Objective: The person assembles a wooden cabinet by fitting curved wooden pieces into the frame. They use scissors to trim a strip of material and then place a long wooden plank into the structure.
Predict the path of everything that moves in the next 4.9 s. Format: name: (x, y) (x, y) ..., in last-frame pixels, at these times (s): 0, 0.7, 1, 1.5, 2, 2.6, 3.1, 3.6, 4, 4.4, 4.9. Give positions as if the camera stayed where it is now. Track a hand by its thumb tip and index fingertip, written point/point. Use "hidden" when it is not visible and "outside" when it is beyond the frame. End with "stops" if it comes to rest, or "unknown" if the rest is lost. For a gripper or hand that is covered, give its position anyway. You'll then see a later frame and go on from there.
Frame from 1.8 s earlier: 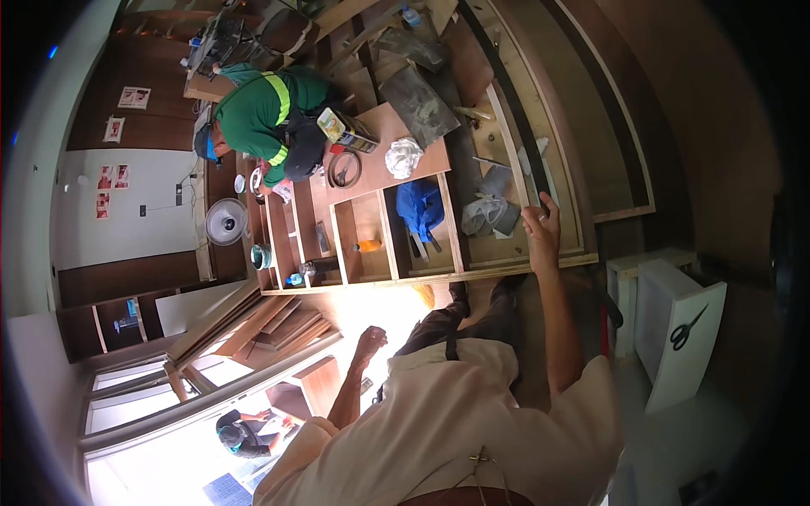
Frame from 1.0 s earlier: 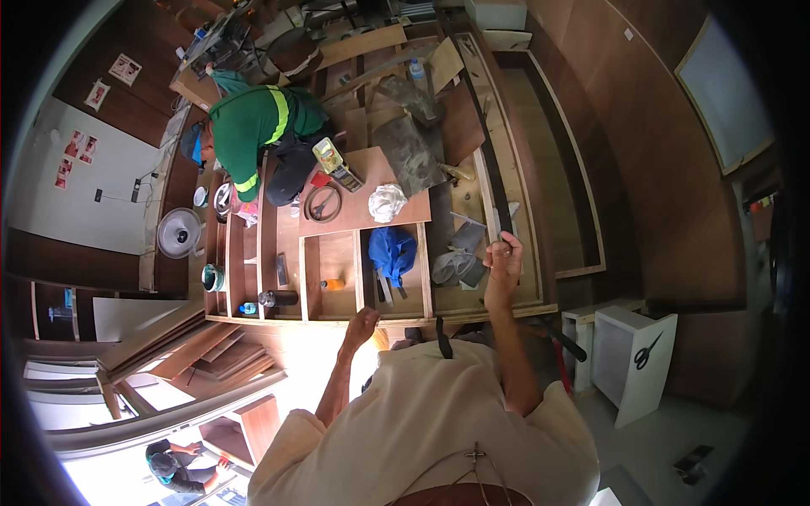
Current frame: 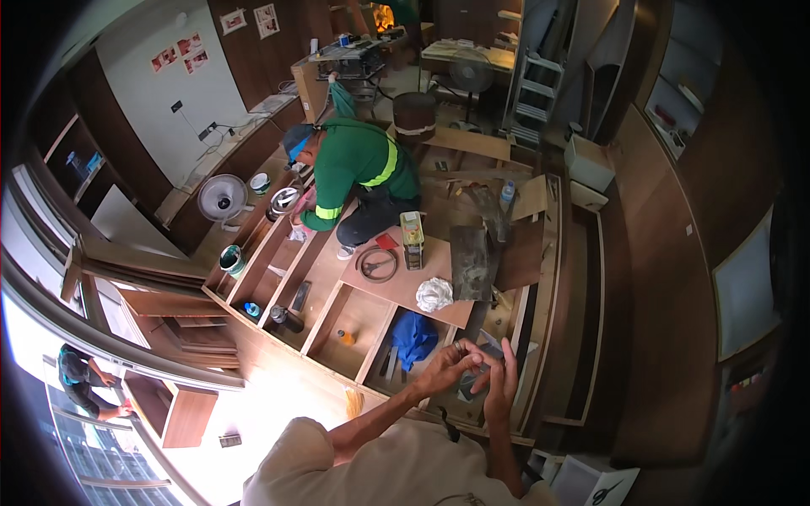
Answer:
left hand: (477, 358)/(479, 357) (466, 357)/(471, 361) (465, 359)/(467, 363) (462, 361)/(469, 365) (456, 365)/(462, 371) (411, 374)/(419, 375) (371, 382)/(372, 379) (388, 382)/(393, 382) (356, 385)/(357, 384) (298, 361)/(302, 357) (207, 350)/(211, 348)
right hand: (499, 364)/(503, 343) (474, 377)/(482, 353) (473, 377)/(483, 352) (473, 374)/(483, 351) (471, 377)/(478, 353) (427, 383)/(430, 360) (387, 381)/(392, 359) (412, 374)/(420, 354) (376, 374)/(378, 354) (315, 352)/(320, 334) (206, 343)/(215, 334)

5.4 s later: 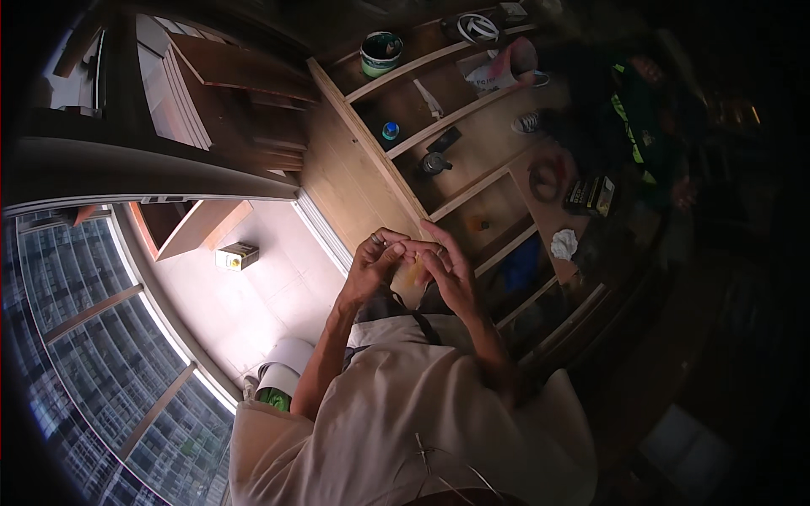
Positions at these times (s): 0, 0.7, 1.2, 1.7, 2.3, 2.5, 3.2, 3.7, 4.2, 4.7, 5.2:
left hand: (401, 244)/(408, 240) (381, 237)/(381, 232) (405, 227)/(408, 224) (429, 198)/(426, 192) (405, 176)/(403, 172) (347, 197)/(346, 196) (309, 245)/(317, 242) (312, 264)/(314, 264) (342, 239)/(346, 238) (343, 229)/(344, 229) (348, 241)/(352, 242)
right hand: (428, 251)/(426, 223) (407, 234)/(397, 210) (441, 232)/(433, 209) (462, 194)/(456, 172) (399, 190)/(412, 158) (326, 217)/(347, 179) (371, 256)/(374, 247) (376, 300)/(374, 297) (351, 260)/(359, 252) (367, 258)/(365, 258) (364, 255)/(363, 255)

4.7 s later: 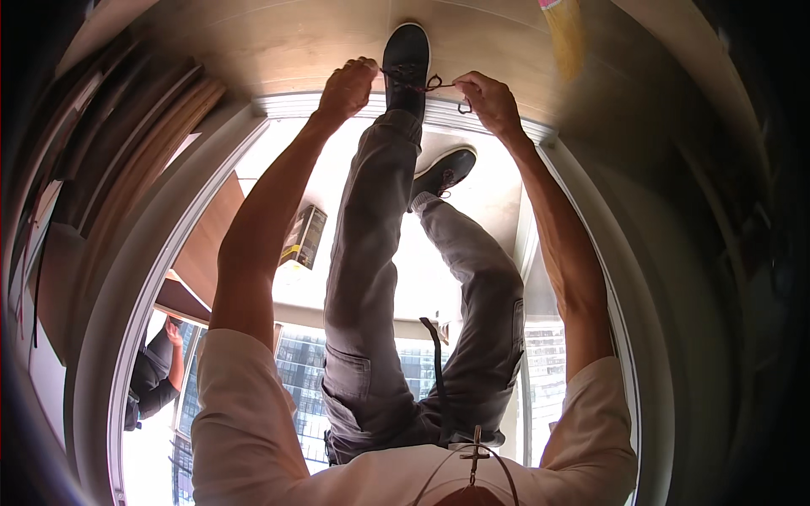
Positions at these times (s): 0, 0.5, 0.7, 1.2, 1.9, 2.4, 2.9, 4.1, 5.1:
left hand: (365, 77)/(369, 75) (398, 85)/(406, 78) (314, 107)/(319, 104) (405, 93)/(391, 83) (398, 60)/(397, 68) (359, 87)/(357, 94) (381, 55)/(378, 46) (387, 92)/(390, 87) (372, 86)/(369, 83)
right hand: (460, 86)/(457, 87) (450, 86)/(447, 87) (464, 89)/(464, 90) (458, 97)/(458, 100) (411, 77)/(409, 76) (422, 79)/(420, 82) (406, 83)/(408, 81) (437, 94)/(439, 92) (446, 115)/(447, 114)

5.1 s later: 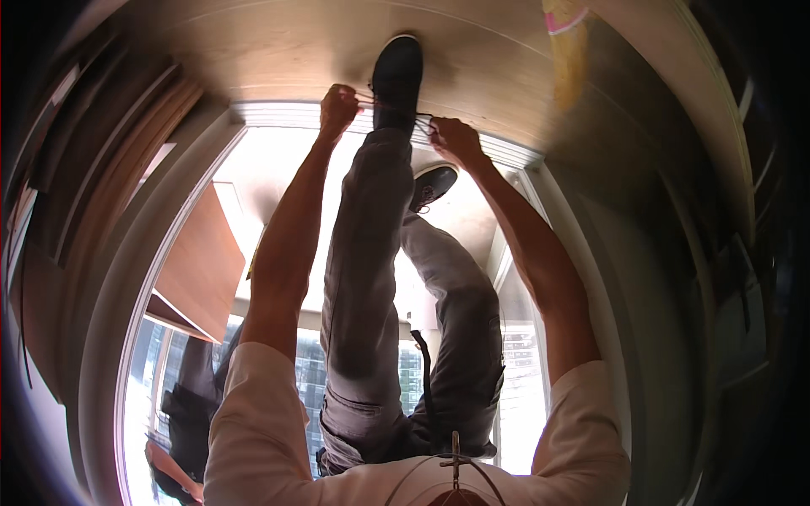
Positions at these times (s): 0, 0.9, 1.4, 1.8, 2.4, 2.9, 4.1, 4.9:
left hand: (353, 98)/(350, 94) (239, 57)/(251, 36) (305, 208)/(329, 131) unknown
right hand: (428, 134)/(429, 131) (613, 277)/(614, 262) (719, 269)/(716, 257) (716, 303)/(709, 292) unknown

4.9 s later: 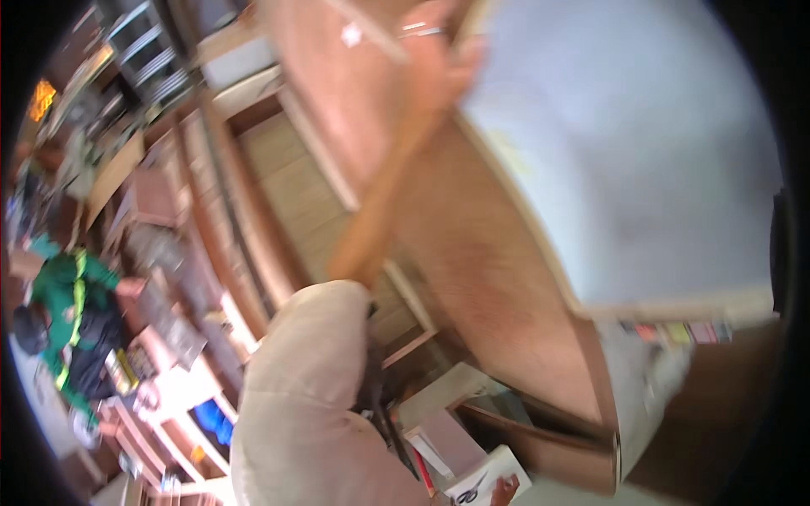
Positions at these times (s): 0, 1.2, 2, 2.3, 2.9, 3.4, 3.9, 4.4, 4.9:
left hand: (474, 45)/(455, 9) (516, 77)/(495, 48) (407, 47)/(420, 39) outside outside outside outside outside outside
right hand: (493, 472)/(502, 467) (439, 214)/(437, 209) (360, 152)/(361, 151) (339, 129)/(342, 130) (303, 98)/(307, 102) (262, 41)/(270, 43) outside outside outside

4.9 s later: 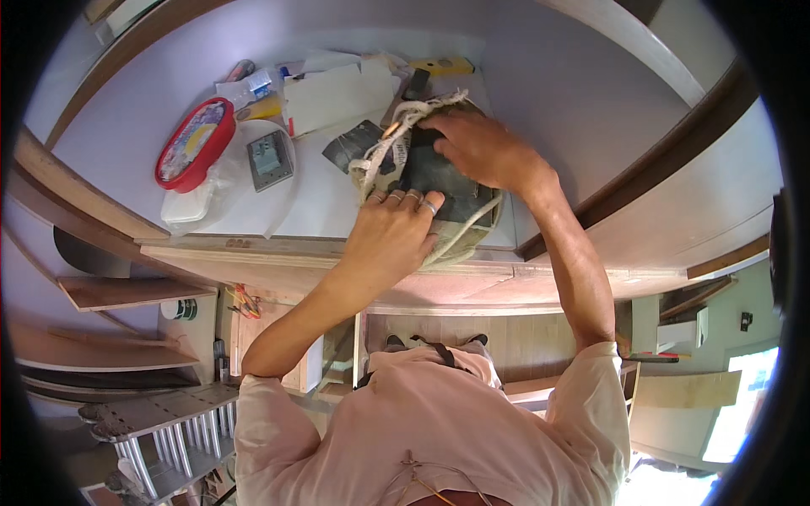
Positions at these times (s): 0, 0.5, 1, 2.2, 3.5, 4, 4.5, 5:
cream canvas tool bag: (428, 175) (426, 154) (409, 155) (414, 159) (476, 172) hidden hidden hidden
yellow pencil: hidden hidden hidden hidden (611, 331) (537, 487) outside hidden
left hand: (432, 240)/(433, 209) (376, 242)/(385, 241) (358, 211)/(360, 212) (358, 211)/(360, 206) (417, 207)/(421, 178) (582, 362)/(593, 356) (610, 376)/(616, 372) (637, 363)/(640, 362)
right hand: (442, 147)/(433, 126) (466, 115)/(440, 94) (416, 164)/(415, 161) (394, 146)/(394, 144) (617, 356)/(617, 353) (529, 488)/(530, 485) outside (509, 452)/(509, 452)

